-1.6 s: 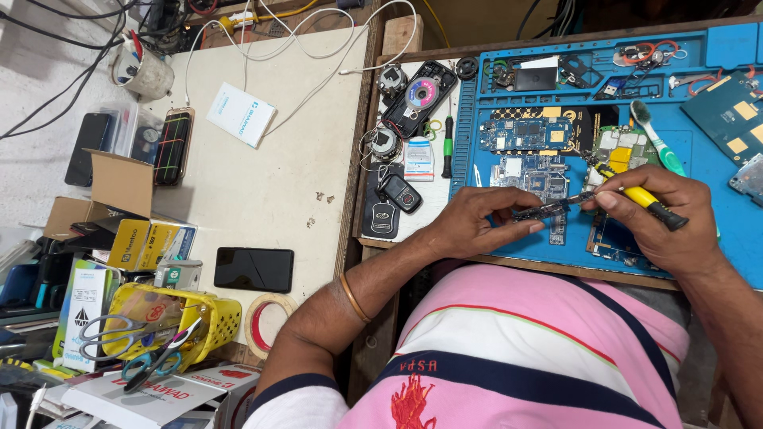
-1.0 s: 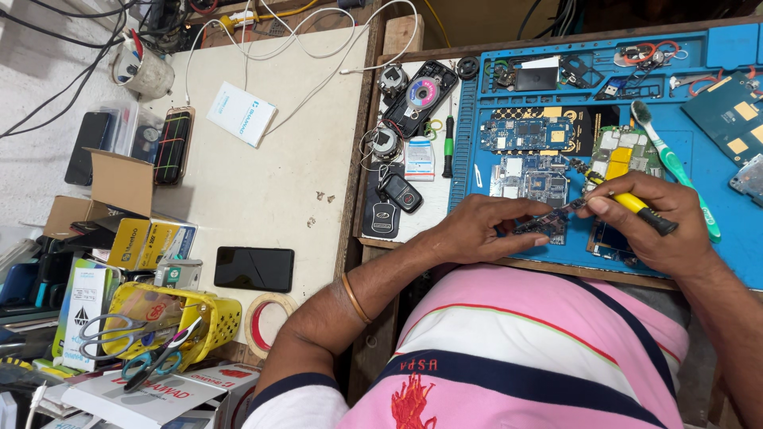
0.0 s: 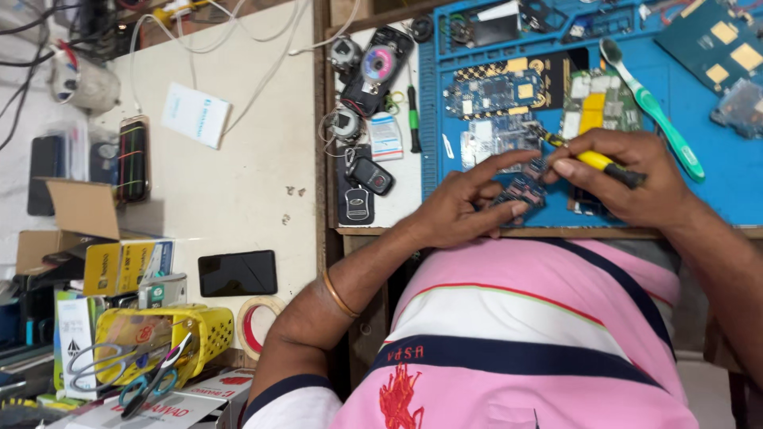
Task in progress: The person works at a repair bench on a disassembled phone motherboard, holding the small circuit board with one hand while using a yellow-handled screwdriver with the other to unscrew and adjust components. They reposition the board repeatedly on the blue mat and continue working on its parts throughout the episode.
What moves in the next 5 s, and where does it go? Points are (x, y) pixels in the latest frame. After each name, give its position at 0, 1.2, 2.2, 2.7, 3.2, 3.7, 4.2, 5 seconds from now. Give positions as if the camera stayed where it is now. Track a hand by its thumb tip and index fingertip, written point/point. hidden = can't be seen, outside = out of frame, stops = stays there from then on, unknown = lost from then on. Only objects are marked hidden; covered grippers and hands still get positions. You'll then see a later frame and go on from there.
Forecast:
left hand: (518, 211)/(532, 150) (526, 218)/(534, 173) (523, 216)/(531, 174) stops

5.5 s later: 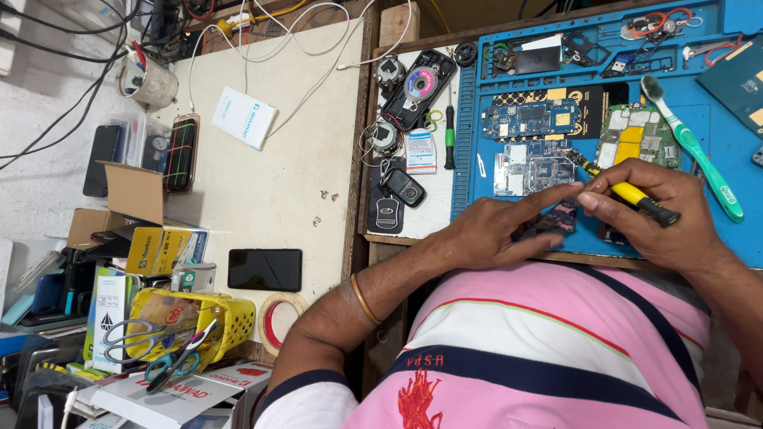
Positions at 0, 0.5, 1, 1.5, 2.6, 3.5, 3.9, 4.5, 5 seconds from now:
small blue phone motherboard: (557, 222) (567, 228) (542, 181) (544, 183) (532, 162) (533, 164) (538, 165) (527, 161) (536, 167)
yellow and black screwdriver: (622, 189) (620, 187) (630, 184) (616, 206) (632, 206) (626, 207) (630, 206) (650, 192) (653, 197)
left hand: (557, 248)/(574, 181) (551, 270)/(574, 179) (544, 233)/(533, 136) (545, 231)/(528, 135) (541, 209)/(508, 118) (544, 212)/(515, 121) (545, 214)/(517, 122) (541, 209)/(508, 117) (545, 216)/(519, 125)
right hand: (589, 202)/(589, 193) (588, 197)/(590, 188) (621, 178)/(588, 170) (595, 211)/(585, 181) (603, 205)/(594, 183) (603, 205)/(591, 187) (606, 205)/(593, 188) (627, 183)/(619, 178) (626, 193)/(612, 185)

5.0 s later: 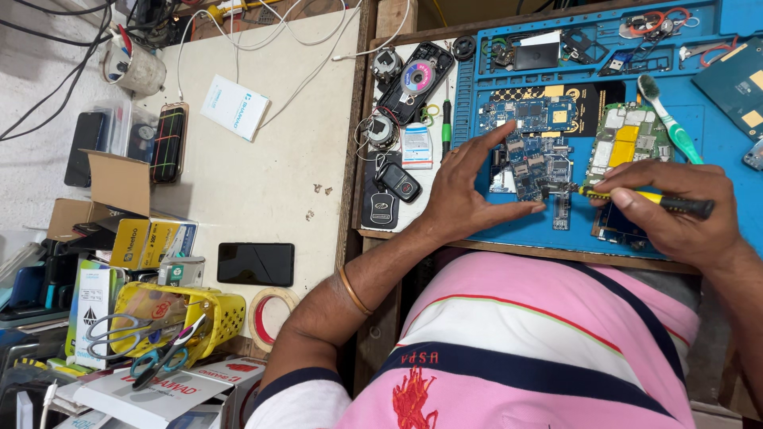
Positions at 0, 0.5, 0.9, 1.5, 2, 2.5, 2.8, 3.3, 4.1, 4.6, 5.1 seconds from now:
small blue phone motherboard: (528, 167) (537, 177) (542, 184) (535, 176) (532, 176) (547, 198) (546, 195) (549, 195) (535, 188) (531, 187) (531, 181)
yellow and black screwdriver: (641, 199) (642, 195) (624, 208) (657, 193) (661, 171) (619, 187) (618, 190) (614, 189) (589, 180) (578, 183) (578, 178)
left hand: (536, 216)/(512, 125) (540, 228)/(525, 134) (542, 234)/(531, 141) (539, 228)/(521, 132) (534, 229)/(516, 131) (541, 251)/(537, 152) (542, 251)/(534, 151) (540, 249)/(540, 149) (526, 241)/(526, 143) (519, 244)/(519, 145) (519, 238)/(520, 138)
right hand: (615, 195)/(602, 187) (622, 189)/(607, 194) (604, 205)/(590, 201) (633, 183)/(618, 187) (631, 177)/(621, 162) (587, 216)/(580, 182) (580, 220)/(576, 180) (578, 214)/(574, 178) (562, 220)/(555, 176) (548, 238)/(545, 181) (546, 228)/(546, 173)

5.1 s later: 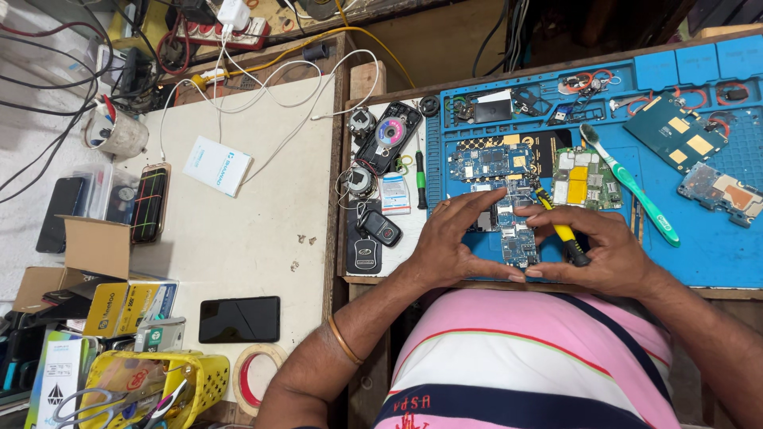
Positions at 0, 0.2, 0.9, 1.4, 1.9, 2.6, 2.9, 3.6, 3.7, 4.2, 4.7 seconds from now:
small blue phone motherboard: (517, 231) (519, 229) (522, 223) (521, 228) (521, 227) (521, 229) (521, 231) (539, 245) stops
yellow and black screwdriver: (560, 226) (563, 225) (566, 220) (563, 224) (565, 224) (563, 226) (565, 229) (585, 246) stops
left hand: (513, 287)/(503, 192) (514, 285)/(503, 188) (517, 276)/(505, 182) (514, 280)/(502, 190) (515, 277)/(506, 188) (514, 281)/(505, 191) (516, 283)/(505, 194) (535, 297)/(526, 200) (536, 298)/(526, 199) (523, 280)/(523, 201) (528, 292)/(522, 200)
right hand: (538, 276)/(530, 223) (541, 274)/(532, 221) (542, 266)/(534, 218) (540, 271)/(531, 223) (540, 270)/(533, 221) (538, 276)/(532, 225) (541, 278)/(532, 227) (557, 288)/(551, 237) stops

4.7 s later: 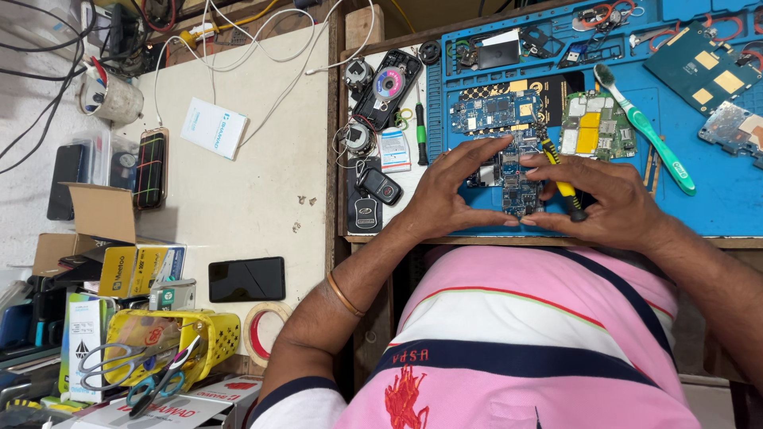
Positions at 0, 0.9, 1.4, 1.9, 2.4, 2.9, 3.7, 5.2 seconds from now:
yellow and black screwdriver: (563, 182) (559, 180) (562, 182) (560, 181) (561, 181) (562, 185) (571, 181) (586, 162)
left hand: (511, 229)/(506, 139) (511, 233)/(504, 145) (509, 238)/(504, 146) (510, 237)/(504, 136) (511, 231)/(501, 142) (509, 236)/(500, 150) (508, 210)/(504, 136) (499, 203)/(502, 159)
right hand: (533, 227)/(528, 176) (535, 235)/(527, 178) (535, 233)/(529, 178) (531, 231)/(528, 175) (533, 229)/(529, 174) (534, 232)/(531, 179) (534, 224)/(539, 170) (561, 177)/(553, 154)

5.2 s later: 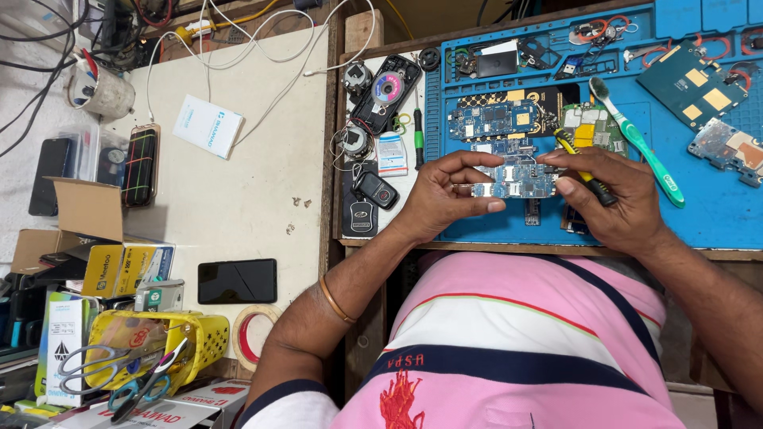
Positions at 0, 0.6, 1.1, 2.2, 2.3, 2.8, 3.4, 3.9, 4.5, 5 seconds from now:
small blue phone motherboard: (516, 181) (515, 186) (518, 191) (523, 179) (523, 182) (520, 183) (521, 180) (513, 190) (514, 202) (513, 206)
yellow and black screwdriver: (582, 169) (578, 174) (569, 176) (578, 173) (578, 173) (578, 173) (579, 176) (564, 180) (552, 194) (552, 199)
left hand: (496, 209)/(499, 165) (501, 211)/(499, 168) (503, 217)/(500, 175) (500, 205)/(496, 181) (501, 207)/(495, 187) (499, 207)/(493, 187) (494, 195)/(491, 175) (488, 183)/(491, 167) (495, 191)/(503, 178) (495, 194)/(500, 178)
right hand: (557, 184)/(550, 161) (554, 192)/(547, 166) (539, 218)/(538, 167) (544, 206)/(547, 160) (543, 207)/(546, 160) (541, 209)/(545, 162) (539, 211)/(547, 167) (529, 229)/(535, 173) (525, 249)/(524, 187) (524, 248)/(524, 189)

